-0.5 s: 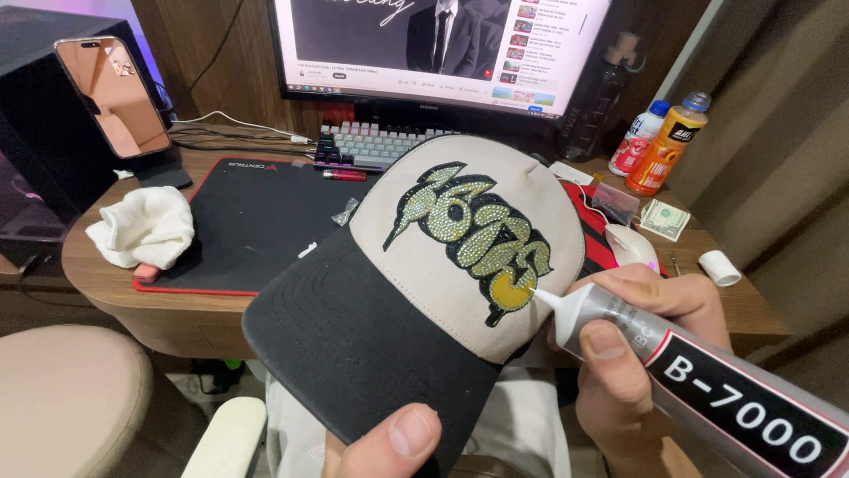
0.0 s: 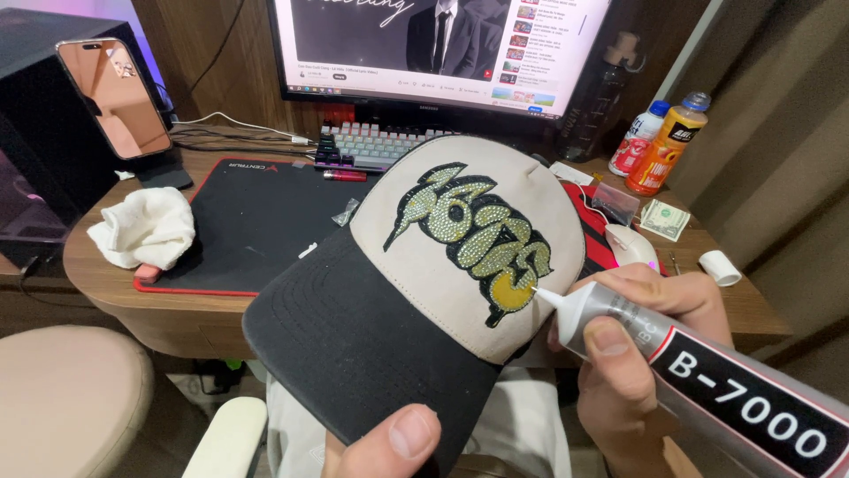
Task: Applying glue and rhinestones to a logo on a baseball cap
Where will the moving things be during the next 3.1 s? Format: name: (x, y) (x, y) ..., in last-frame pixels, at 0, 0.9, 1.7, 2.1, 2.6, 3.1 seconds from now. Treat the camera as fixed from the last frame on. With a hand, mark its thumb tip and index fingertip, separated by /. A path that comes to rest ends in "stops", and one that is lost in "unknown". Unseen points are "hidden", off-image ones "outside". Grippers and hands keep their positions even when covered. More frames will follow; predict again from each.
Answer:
left hand: (421, 422)/(410, 349) (423, 422)/(393, 356) (417, 425)/(401, 357) (418, 426)/(387, 363) (419, 424)/(386, 362) (420, 419)/(394, 352)
right hand: (598, 326)/(625, 295) (603, 327)/(628, 293) (598, 326)/(597, 307) (599, 323)/(599, 302) (604, 322)/(622, 292) (598, 330)/(619, 299)

